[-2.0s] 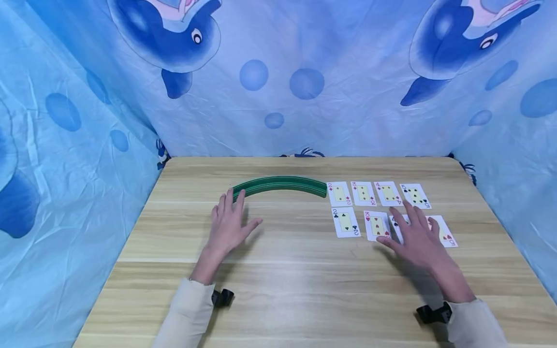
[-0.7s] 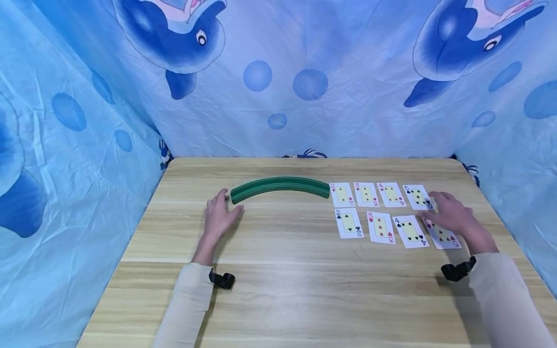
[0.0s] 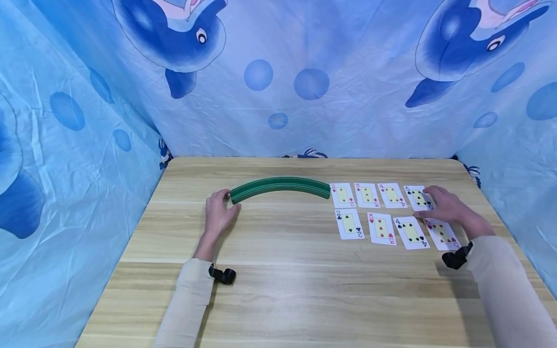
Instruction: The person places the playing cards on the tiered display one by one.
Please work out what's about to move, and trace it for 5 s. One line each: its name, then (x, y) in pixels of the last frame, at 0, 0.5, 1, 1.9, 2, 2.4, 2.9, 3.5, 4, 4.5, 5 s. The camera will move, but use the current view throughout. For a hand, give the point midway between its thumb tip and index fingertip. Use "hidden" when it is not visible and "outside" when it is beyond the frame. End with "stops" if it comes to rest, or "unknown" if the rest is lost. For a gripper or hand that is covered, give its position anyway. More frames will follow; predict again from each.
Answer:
five of spades playing card: (419, 197) (419, 197) (419, 197) (418, 196) (418, 197) (418, 196) (422, 196) (427, 195) (430, 195) (417, 184) (384, 177)
right hand: (419, 202) (415, 202) (415, 202) (413, 200) (413, 199) (412, 198) (419, 196) (432, 191) (436, 194) (423, 182) (391, 174)

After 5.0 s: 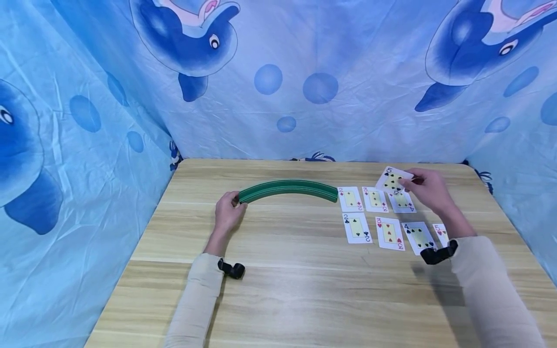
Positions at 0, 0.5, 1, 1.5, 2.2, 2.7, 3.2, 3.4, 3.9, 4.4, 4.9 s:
five of spades playing card: (393, 181) (368, 176) (347, 176) (329, 172) (303, 173) (289, 175) (276, 177) (272, 178) (262, 179) (257, 181) (255, 182)
right hand: (400, 178) (372, 173) (349, 172) (331, 168) (304, 167) (290, 168) (277, 172) (272, 172) (261, 173) (255, 173) (253, 175)

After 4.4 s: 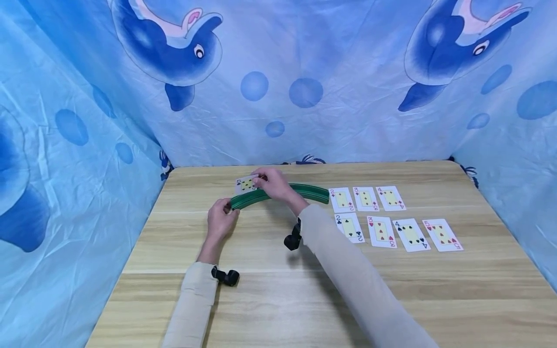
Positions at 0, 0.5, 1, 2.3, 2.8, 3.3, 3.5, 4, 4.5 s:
right hand: (245, 178) (243, 180) (242, 179) (273, 178) (299, 183) (326, 187) (340, 188) (377, 191) (408, 202)

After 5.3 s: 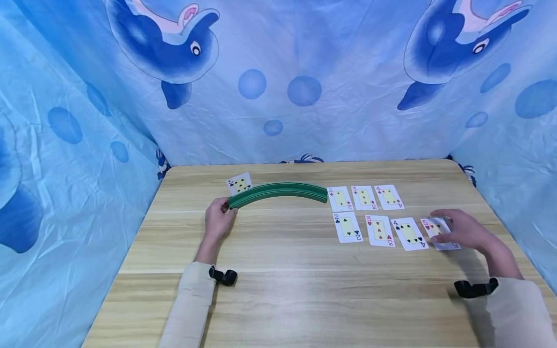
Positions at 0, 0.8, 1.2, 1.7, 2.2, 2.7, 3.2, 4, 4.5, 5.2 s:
five of hearts playing card: (439, 233) (439, 233) (438, 234) (438, 233) (441, 232) (448, 233) (451, 238) (450, 237) (417, 217) (358, 195)
right hand: (429, 228) (434, 237) (435, 238) (434, 238) (437, 231) (444, 237) (456, 237) (460, 235) (427, 212) (363, 187)

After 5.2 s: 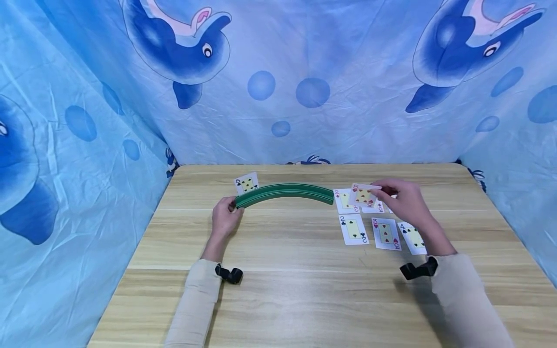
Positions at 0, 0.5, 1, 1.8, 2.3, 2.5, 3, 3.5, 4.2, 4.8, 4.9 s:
five of hearts playing card: (365, 195) (335, 189) (313, 188) (281, 187) (267, 188) (263, 189) (252, 190) stops
right hand: (369, 189) (339, 181) (315, 180) (282, 179) (268, 179) (263, 180) (251, 182) (249, 184) (250, 185) (261, 186) (265, 186)

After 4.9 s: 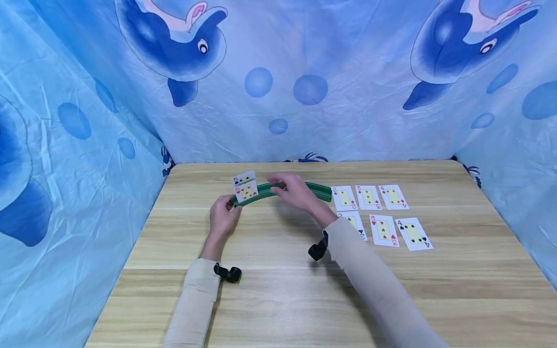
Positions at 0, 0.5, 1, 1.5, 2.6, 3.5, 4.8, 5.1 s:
right hand: (263, 185) (293, 181) (322, 181) (347, 181) (383, 186) (387, 201) (385, 197) (388, 194)

